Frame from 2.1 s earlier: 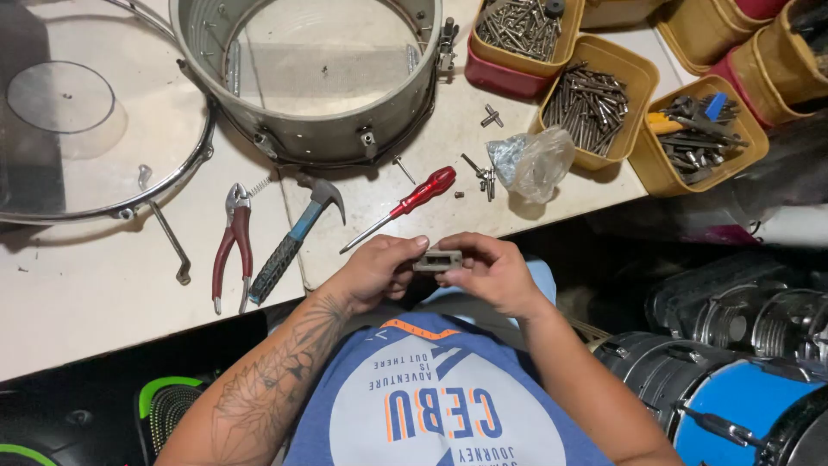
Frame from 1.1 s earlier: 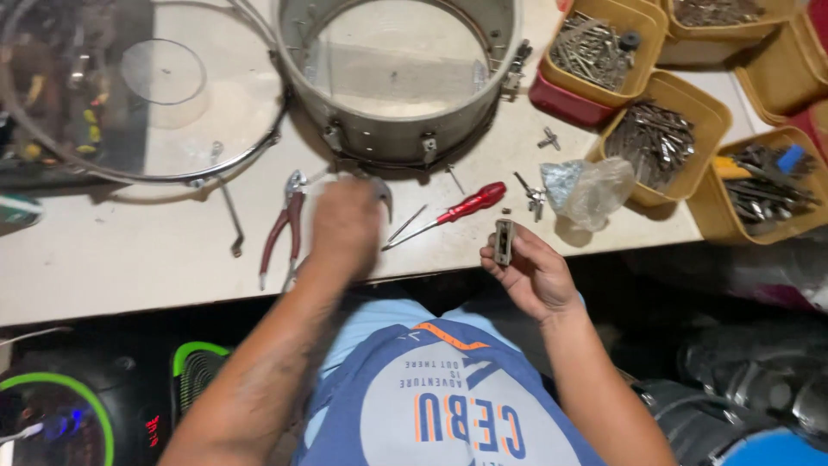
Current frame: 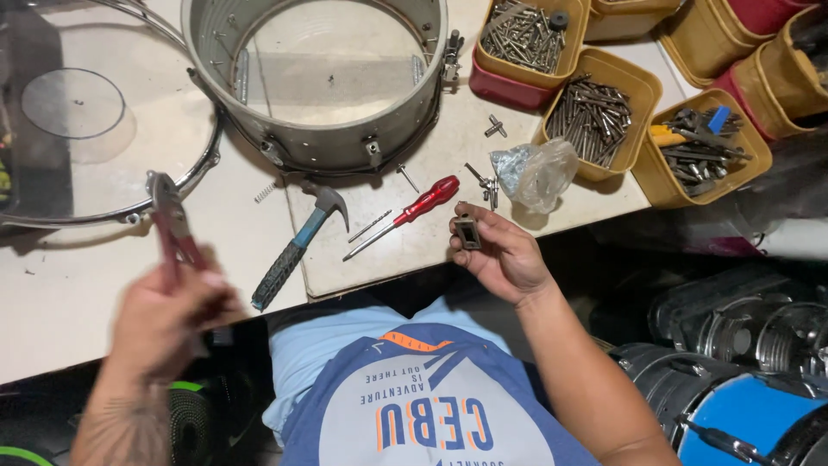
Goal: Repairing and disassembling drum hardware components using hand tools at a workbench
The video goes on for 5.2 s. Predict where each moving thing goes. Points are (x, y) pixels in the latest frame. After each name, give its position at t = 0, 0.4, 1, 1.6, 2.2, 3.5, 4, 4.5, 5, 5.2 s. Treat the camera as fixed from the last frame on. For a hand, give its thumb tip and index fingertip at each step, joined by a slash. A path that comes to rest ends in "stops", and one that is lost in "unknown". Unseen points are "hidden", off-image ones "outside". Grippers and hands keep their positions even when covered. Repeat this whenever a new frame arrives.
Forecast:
metal drum lug casing: (467, 234) (470, 221) (483, 220) (482, 235) (475, 227) (489, 213) (466, 229) (510, 238) (524, 237) (529, 237)
red-handled slip-joint pliers: (173, 230) (421, 273) (454, 269) (451, 279) (448, 272) (359, 253) (230, 242) stops
left hand: (222, 281)/(216, 261) (399, 353)/(442, 311) (412, 357)/(472, 294) (421, 339)/(473, 294) (420, 317)/(469, 285) (337, 330)/(380, 289) (232, 290)/(216, 259) outside outside outside
right hand: (480, 228)/(459, 209) (483, 214)/(461, 199) (497, 216)/(472, 205) (494, 228)/(467, 221) (485, 223)/(460, 208) (499, 208)/(486, 191) (472, 218)/(456, 209) (519, 225)/(500, 216) (567, 224)/(549, 214) (567, 223)/(553, 215)

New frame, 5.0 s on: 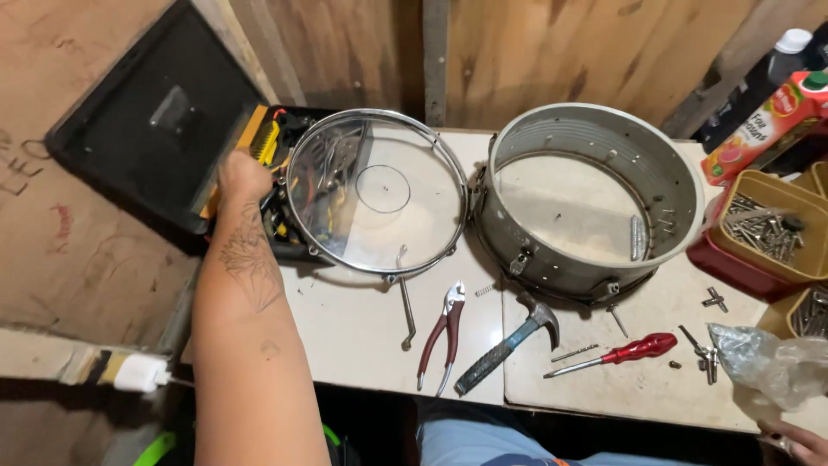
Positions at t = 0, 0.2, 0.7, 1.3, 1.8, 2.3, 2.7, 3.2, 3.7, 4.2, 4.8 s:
metal drum lug casing: (751, 434) (756, 436) (769, 441) (754, 420) (802, 401) outside outside outside outside (817, 437) outside
yellow and black long-nose pliers: hidden hidden hidden (219, 83) (463, 290) (716, 458) outside outside outside outside outside
left hand: (263, 169)/(260, 161) (269, 174)/(261, 170) (259, 160)/(257, 161) (252, 104)/(237, 112) (479, 308)/(468, 313) outside outside outside outside outside outside
right hand: (781, 434)/(749, 411) (778, 432)/(753, 415) (791, 434)/(754, 405) (769, 411)/(759, 391) (824, 391)/(783, 371) outside/(809, 393) outside/(814, 406) outside/(817, 409) outside/(814, 426) outside/(792, 416) outside/(825, 435)

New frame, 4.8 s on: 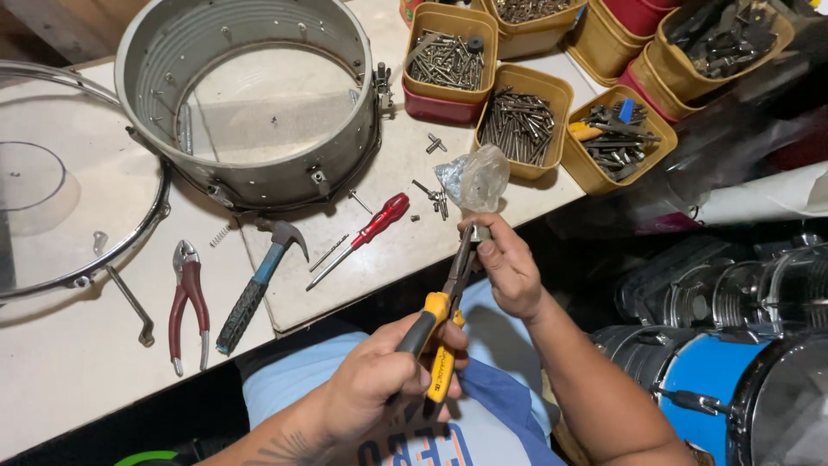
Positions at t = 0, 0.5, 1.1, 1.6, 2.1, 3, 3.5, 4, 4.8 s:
metal drum lug casing: (479, 234) (460, 228) (449, 227) (458, 244) (456, 236) (449, 255) (458, 215) (456, 222) (453, 231)
yellow and black long-nose pliers: (445, 306) (432, 295) (425, 288) (438, 307) (431, 300) (430, 319) (428, 311) (410, 295) (423, 289)
left hand: (420, 381)/(463, 345) (403, 366)/(453, 327) (405, 353)/(450, 319) (447, 379)/(464, 346) (426, 374)/(451, 337) (432, 396)/(451, 358) (413, 390)/(457, 352) (399, 369)/(437, 330) (410, 354)/(449, 327)
right hand: (485, 244)/(463, 225) (467, 233)/(452, 221) (460, 230)/(431, 224) (428, 243)/(452, 251) (425, 243)/(450, 240) (421, 233)/(442, 255) (423, 225)/(445, 221) (430, 228)/(446, 229) (426, 236)/(442, 231)

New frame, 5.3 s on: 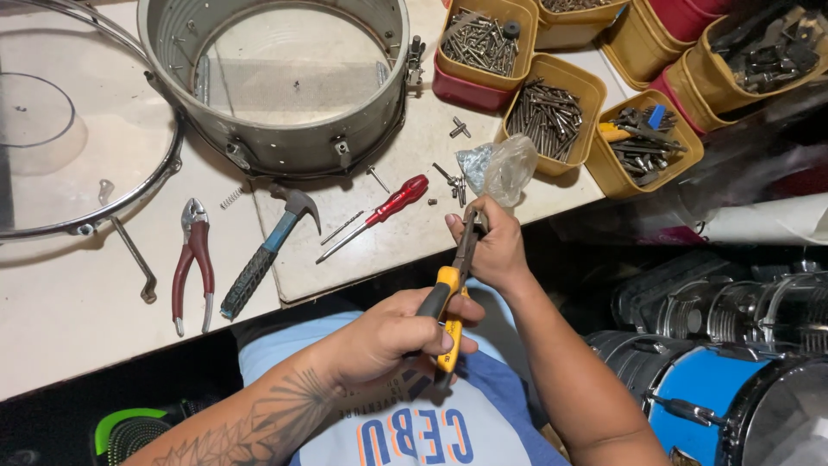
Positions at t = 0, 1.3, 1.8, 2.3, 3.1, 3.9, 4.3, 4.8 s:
metal drum lug casing: (480, 223) (480, 229) (482, 232) (475, 222) (472, 220) (470, 223) (479, 223) (507, 232)
yellow and black long-nose pliers: (454, 278) (457, 291) (460, 298) (454, 278) (452, 272) (451, 285) (453, 291) (461, 315)
left hand: (442, 343)/(479, 317) (466, 359)/(476, 333) (467, 369)/(475, 341) (444, 343)/(479, 317) (448, 336)/(480, 310) (460, 356)/(467, 328) (457, 361)/(472, 331) (444, 398)/(483, 338)
right hand: (449, 217)/(471, 227) (452, 213)/(471, 230) (450, 215)/(470, 232) (443, 224)/(468, 234) (440, 218)/(463, 230) (443, 211)/(464, 235) (449, 206)/(467, 228) (471, 206)/(492, 231)

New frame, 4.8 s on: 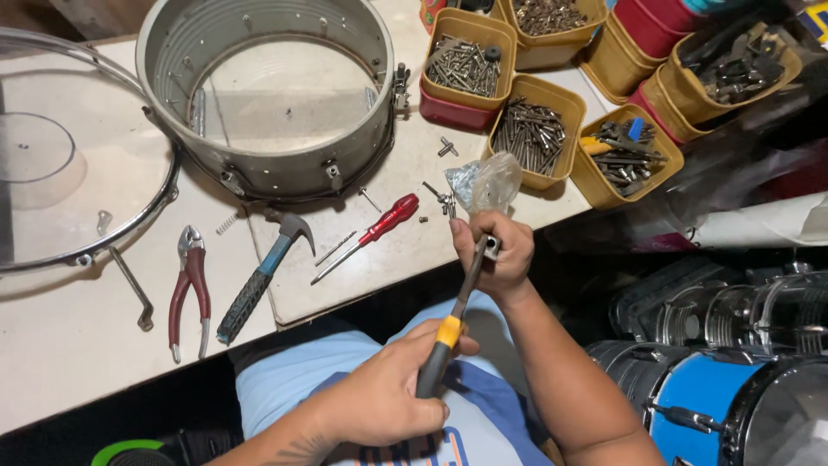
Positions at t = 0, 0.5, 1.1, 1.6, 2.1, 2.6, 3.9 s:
metal drum lug casing: (492, 246) (500, 255) (490, 256) (474, 236) (476, 213) (462, 253) (443, 261)
yellow and black long-nose pliers: (450, 329) (449, 332) (451, 333) (438, 312) (398, 298) (376, 287) (397, 294)
left hand: (437, 412)/(473, 351) (430, 399)/(471, 353) (438, 393)/(465, 361) (459, 371)/(453, 354) (393, 358)/(423, 324) (371, 342)/(366, 312) (377, 329)/(372, 329)
right hand: (456, 222)/(478, 245) (465, 222)/(487, 243) (461, 221)/(482, 247) (438, 246)/(463, 214) (484, 222)/(474, 199) (468, 257)/(467, 242) (454, 252)/(446, 250)

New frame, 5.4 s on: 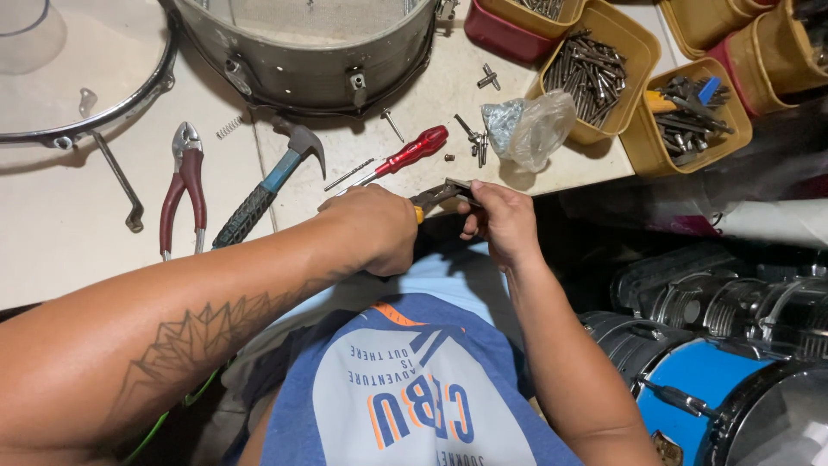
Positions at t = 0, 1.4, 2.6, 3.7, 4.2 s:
metal drum lug casing: (462, 192) (497, 173) (531, 173) (498, 192) (493, 199)
yellow and black long-nose pliers: (418, 211) hidden (380, 175) (465, 251) (468, 254)
left hand: (391, 247)/(384, 232) (472, 132)/(479, 88) (352, 210)/(348, 211) (437, 325)/(483, 297) (456, 312)/(482, 296)
right hand: (474, 185)/(466, 189) (519, 157)/(497, 192) (558, 131)/(513, 162) (508, 144)/(479, 190) (495, 164)/(479, 203)

